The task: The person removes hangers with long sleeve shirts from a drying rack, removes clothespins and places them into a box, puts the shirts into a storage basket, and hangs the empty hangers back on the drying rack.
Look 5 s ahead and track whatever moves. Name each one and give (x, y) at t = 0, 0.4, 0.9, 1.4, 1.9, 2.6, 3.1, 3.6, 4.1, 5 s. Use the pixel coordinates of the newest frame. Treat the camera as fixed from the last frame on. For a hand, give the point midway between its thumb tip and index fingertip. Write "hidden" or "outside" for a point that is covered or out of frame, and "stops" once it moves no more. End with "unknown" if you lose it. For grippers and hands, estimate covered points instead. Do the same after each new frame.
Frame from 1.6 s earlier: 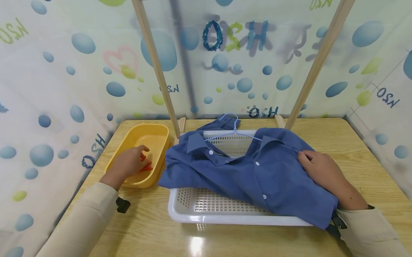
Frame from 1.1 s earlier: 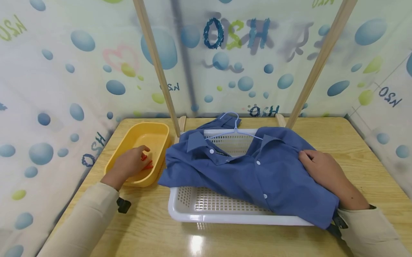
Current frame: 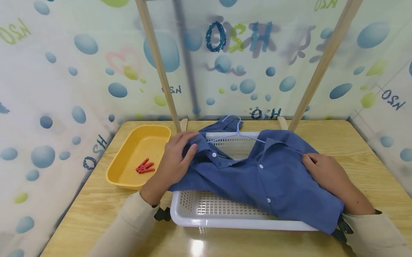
light blue wire hanger: (238, 137) (239, 137) (238, 136) (238, 130) (239, 129) (246, 133) (245, 134) (245, 141) (247, 143) (257, 144)
left hand: (194, 140) (200, 145) (199, 145) (199, 144) (195, 142) (198, 145) (200, 148) (203, 153) (197, 147) (190, 143)
right hand: (306, 163) (306, 163) (304, 163) (306, 163) (306, 162) (284, 139) (263, 139) (265, 148) (267, 152) (280, 153)

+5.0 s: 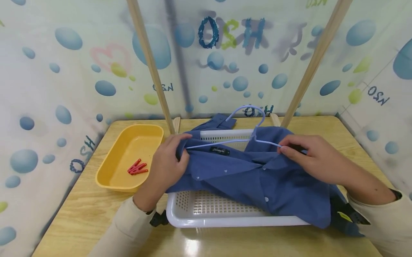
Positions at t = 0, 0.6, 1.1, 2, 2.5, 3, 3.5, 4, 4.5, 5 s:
light blue wire hanger: (252, 142) (255, 142) (257, 140) (261, 135) (261, 133) (261, 135) (261, 136) (260, 136) (256, 135) (254, 136)
right hand: (276, 150) (278, 151) (281, 149) (284, 142) (283, 140) (282, 142) (295, 146) (295, 151) (293, 146) (291, 146)

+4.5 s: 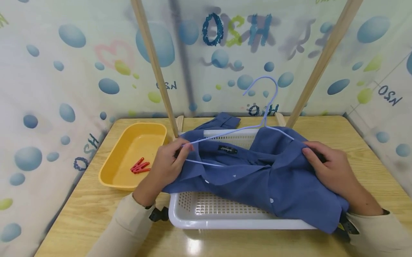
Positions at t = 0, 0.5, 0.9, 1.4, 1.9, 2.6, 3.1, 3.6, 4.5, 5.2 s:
light blue wire hanger: (261, 136) (259, 136) (259, 136) (255, 134) (252, 133) (251, 134) (250, 134) (246, 133) (234, 135) (232, 133)
left hand: (188, 148) (187, 148) (186, 148) (184, 146) (181, 145) (177, 144) (177, 145) (172, 143) (160, 144) (156, 140)
right hand: (300, 148) (298, 147) (298, 147) (297, 148) (296, 148) (296, 150) (296, 150) (294, 152) (291, 155) (289, 157)

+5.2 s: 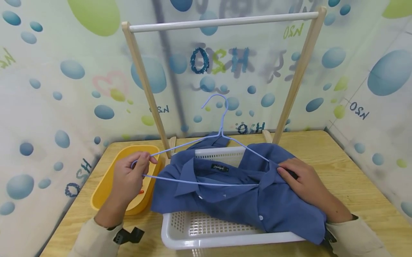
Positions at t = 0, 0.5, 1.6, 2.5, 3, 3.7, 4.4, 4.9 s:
light blue wire hanger: (220, 148) (219, 149) (204, 143) (199, 139) (208, 141) (214, 140) (227, 142) (233, 145)
left hand: (149, 158) (148, 159) (130, 157) (128, 158) (137, 158) (143, 157) (155, 156) (162, 157)
right hand: (274, 169) (274, 169) (273, 172) (274, 172) (276, 168) (286, 157) (289, 158) (292, 162)

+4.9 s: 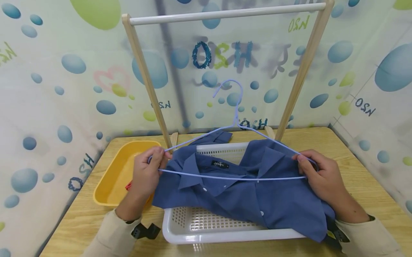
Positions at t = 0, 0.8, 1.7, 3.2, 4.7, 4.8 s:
light blue wire hanger: (234, 141) (242, 151) (256, 136) (258, 131) (277, 105) (282, 101)
left hand: (163, 153) (172, 158) (180, 160) (189, 167) stops
right hand: (294, 159) (286, 165) (295, 158) (297, 155) (320, 132) (323, 129)

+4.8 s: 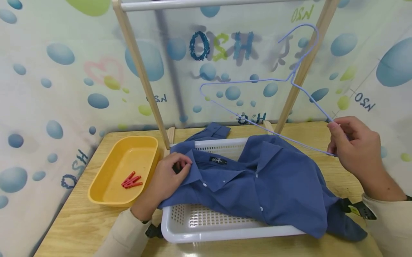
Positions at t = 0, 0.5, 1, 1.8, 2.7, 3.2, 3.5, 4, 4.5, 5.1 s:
blue long sleeve shirt: (246, 186) (247, 187) (247, 186) (247, 185) (249, 187) (255, 188) stops
light blue wire hanger: (284, 97) (292, 87) (293, 89) (290, 95) (290, 96) (288, 99) (288, 100) (284, 103) (280, 103) (286, 105)
left hand: (187, 165) (187, 165) (181, 152) (174, 146) (193, 157) (202, 188) (197, 195) (190, 192) (196, 193) (186, 144)
right hand: (326, 126) (336, 117) (338, 119) (333, 124) (333, 127) (333, 130) (331, 131) (329, 133) (325, 133) (330, 134)

